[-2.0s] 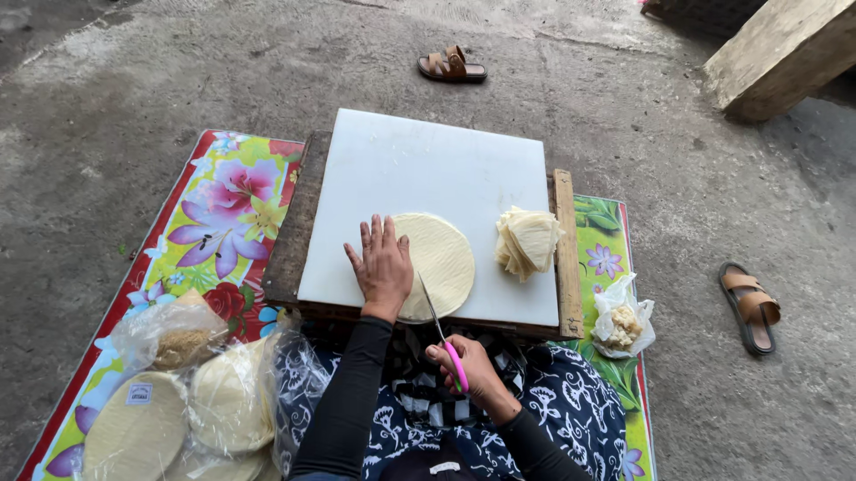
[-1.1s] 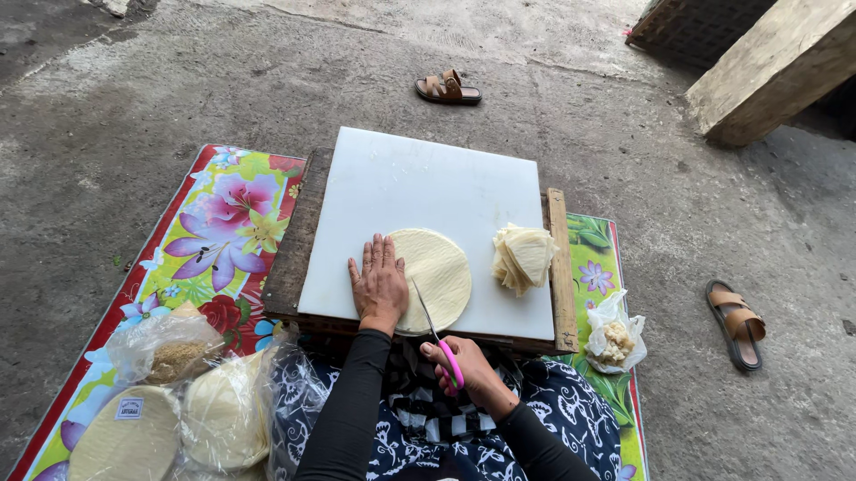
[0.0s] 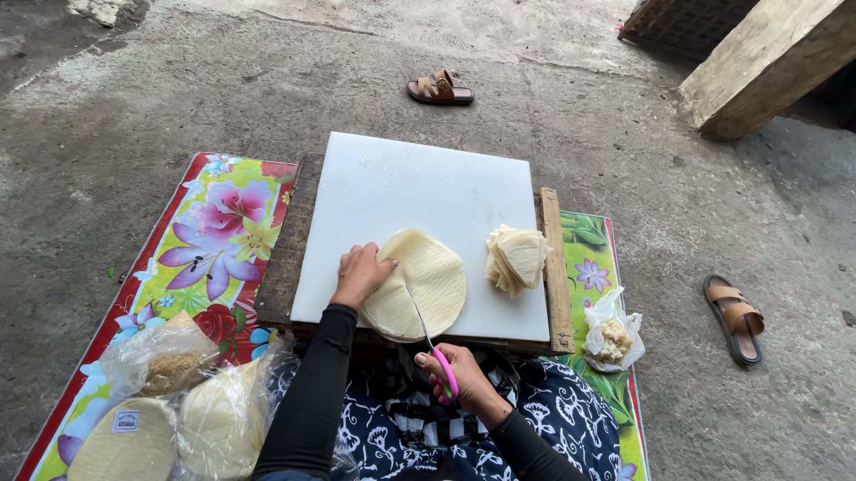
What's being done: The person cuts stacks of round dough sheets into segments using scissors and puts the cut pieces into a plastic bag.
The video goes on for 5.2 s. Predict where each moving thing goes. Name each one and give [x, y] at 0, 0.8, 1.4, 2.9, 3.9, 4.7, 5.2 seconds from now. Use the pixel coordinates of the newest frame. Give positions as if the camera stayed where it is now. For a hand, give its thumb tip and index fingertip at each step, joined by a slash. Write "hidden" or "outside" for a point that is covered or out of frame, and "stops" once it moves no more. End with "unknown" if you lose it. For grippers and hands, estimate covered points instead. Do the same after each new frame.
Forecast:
pink-handled scissors: [433, 350] [445, 350] [465, 368] [473, 397] [481, 384] [441, 343] [439, 345]
left hand: [396, 261]/[378, 255] [408, 288]/[391, 256] [406, 289]/[393, 256] [405, 316]/[404, 307] [400, 319]/[403, 305] [399, 327]/[406, 315] [400, 325]/[404, 313]
right hand: [419, 354]/[429, 368] [438, 352]/[441, 372] [456, 373]/[463, 388] [463, 408]/[467, 418] [471, 393]/[479, 405] [428, 346]/[436, 363] [429, 350]/[436, 366]

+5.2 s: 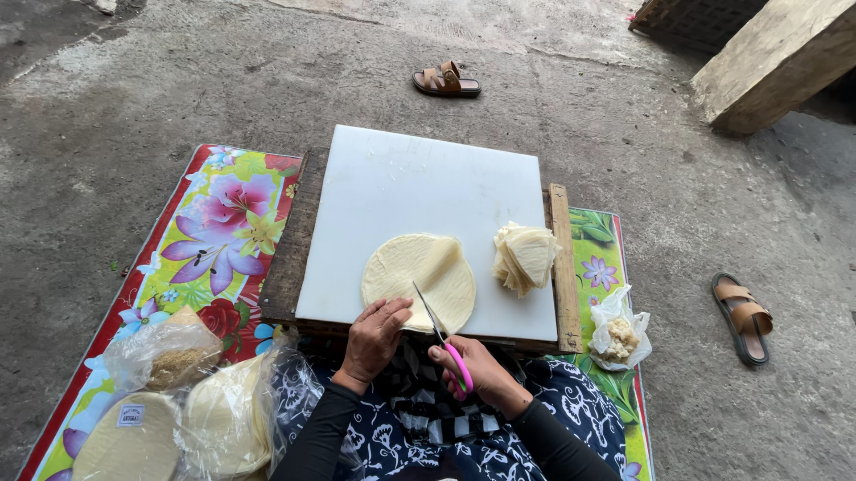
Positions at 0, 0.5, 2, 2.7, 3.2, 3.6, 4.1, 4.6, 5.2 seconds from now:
pink-handled scissors: [443, 342] [434, 324] [428, 313] [427, 314] [428, 311] [425, 304] [428, 309] [426, 296] [421, 296]
left hand: [403, 322]/[407, 310] [402, 323]/[407, 313] [409, 267]/[365, 250] [398, 264]/[375, 243] [394, 263]/[375, 243] [398, 269]/[374, 245] [398, 269]/[374, 245] [398, 267]/[381, 245] [398, 269]/[394, 259]
right hand: [432, 347]/[440, 363] [418, 328]/[422, 348] [410, 316]/[423, 334] [414, 316]/[424, 335] [417, 313]/[431, 336] [414, 304]/[425, 327] [412, 315]/[426, 331] [413, 302]/[425, 320] [406, 300]/[417, 315]

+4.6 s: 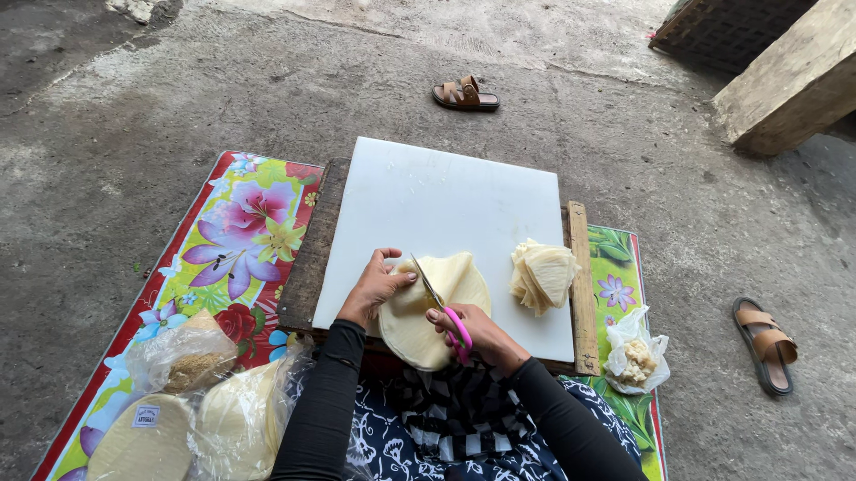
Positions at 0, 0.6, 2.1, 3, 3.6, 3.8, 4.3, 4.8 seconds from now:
pink-handled scissors: [443, 307] [438, 307] [552, 419] [523, 415] [501, 356] [494, 351] [489, 339] [486, 334]
stack of dough sheets: [433, 306] [432, 301] [455, 277] stops
left hand: [415, 276]/[399, 254] [415, 278]/[411, 268] [442, 244]/[431, 241] [433, 303]/[415, 290] [429, 288]/[423, 284] [431, 294]/[411, 280] [435, 302]/[405, 273] [433, 303]/[405, 272]
right hand: [431, 312]/[441, 331] [423, 310]/[433, 325] [541, 424]/[534, 427] [513, 423]/[508, 426] [500, 365]/[503, 378] [488, 355]/[489, 368] [480, 345]/[488, 361] [480, 339]/[487, 357]

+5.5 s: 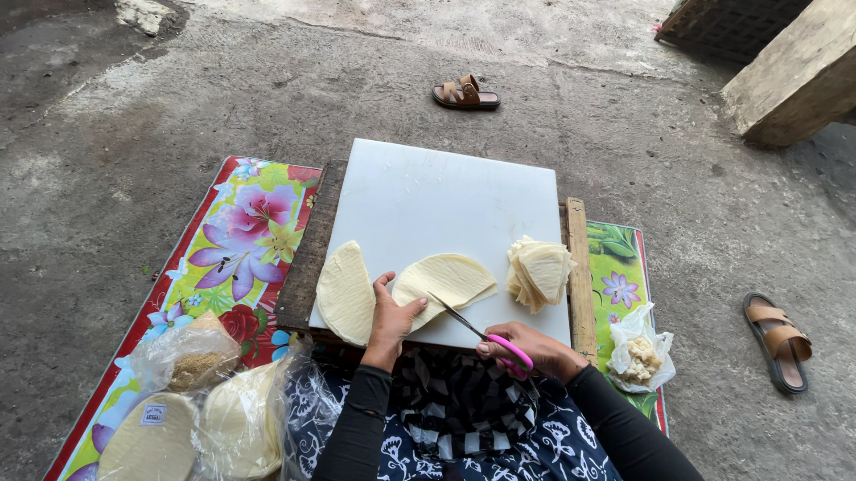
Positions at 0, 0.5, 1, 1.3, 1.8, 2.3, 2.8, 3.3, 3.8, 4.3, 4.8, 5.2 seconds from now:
pink-handled scissors: [483, 337] [472, 333] [462, 331] [461, 334] [458, 337] [447, 333] [439, 325] [450, 350] [584, 436] [556, 438] [494, 419] [488, 401]
wedge-shaped stack of dough pieces: hidden hidden hidden hidden hidden hidden hidden [387, 313] [554, 274] stops
left hand: [424, 300]/[394, 274] [425, 304]/[392, 275] [417, 310]/[385, 281] [416, 310]/[384, 281] [401, 303]/[374, 279] [400, 305]/[375, 280] [402, 306]/[376, 282] [384, 297]/[362, 268] [559, 259]/[557, 247] [494, 238]/[486, 224] [441, 299]/[413, 284] [443, 298]/[427, 277]
right hand: [476, 345]/[488, 358] [467, 358]/[477, 351] [455, 341]/[463, 351] [450, 347]/[466, 355] [450, 351]/[462, 358] [435, 349]/[449, 354] [427, 336]/[446, 343] [444, 365]/[452, 366] [575, 447]/[568, 441] [545, 452]/[543, 444] [486, 431]/[485, 435] [481, 410]/[480, 422]

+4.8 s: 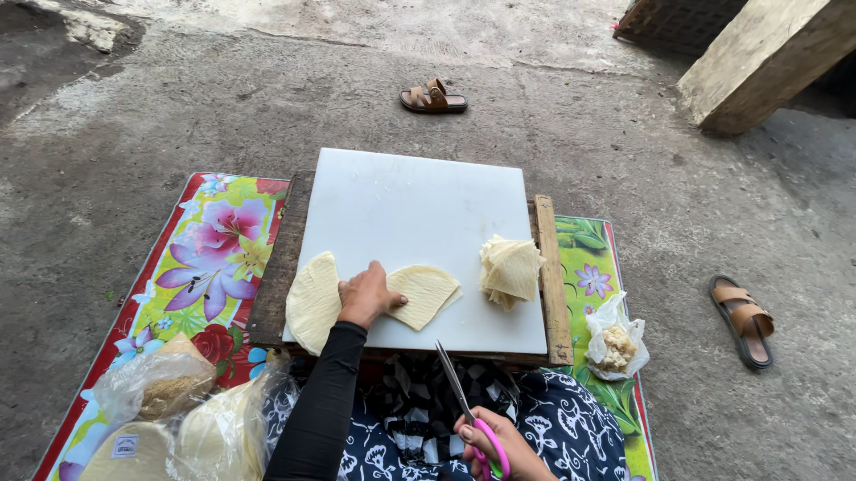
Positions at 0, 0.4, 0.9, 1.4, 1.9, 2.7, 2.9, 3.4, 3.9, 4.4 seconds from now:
pink-handled scissors: [468, 417] [460, 399] [454, 380] [440, 383] [452, 373] [453, 378] [453, 381] [441, 364] [445, 372] [435, 357]
stack of dough sheets: [419, 294] [424, 295] [421, 298] [422, 296] [418, 305] [415, 310] [417, 310] stops
left hand: [411, 302]/[384, 288] [413, 300]/[396, 281] [413, 306]/[393, 275] [415, 299]/[399, 277] [407, 317]/[398, 278] [409, 320]/[394, 283] [408, 321]/[394, 284] [409, 323]/[396, 286] [409, 318]/[393, 285] [409, 313]/[390, 283]
right hand: [460, 429]/[460, 433] [452, 408]/[454, 420] [453, 385]/[442, 396] [441, 390]/[426, 399] [447, 379]/[438, 388] [438, 386]/[446, 396] [438, 390]/[446, 398] [435, 369]/[433, 384] [432, 378]/[437, 388] [429, 365]/[432, 379]

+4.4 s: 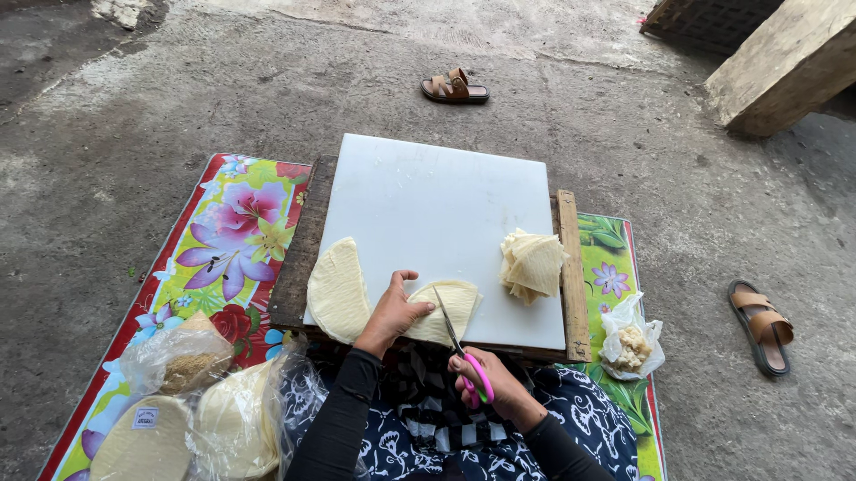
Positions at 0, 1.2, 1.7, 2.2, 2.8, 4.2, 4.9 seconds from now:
pink-handled scissors: [459, 350] [458, 349] [536, 424] [534, 429] [546, 438] [522, 435] [529, 436]
stack of dough sheets: [441, 309] [437, 312] [460, 316] [461, 316] [550, 262] [545, 257] [545, 257]
half-round stack of dough sheets: [337, 290] [337, 290] [337, 290] [337, 290] [337, 290] [353, 292] [447, 280]
left hand: [433, 305]/[413, 274] [421, 304]/[403, 276] [471, 310]/[467, 290] [468, 310]/[453, 293] [551, 251]/[548, 232] [342, 285]/[330, 282] [452, 271]/[444, 252]
right hand: [453, 357]/[455, 372] [451, 359]/[454, 368] [525, 434]/[521, 434] [521, 437]/[519, 437] [529, 447]/[533, 442] [504, 449]/[512, 440] [510, 451]/[517, 443]

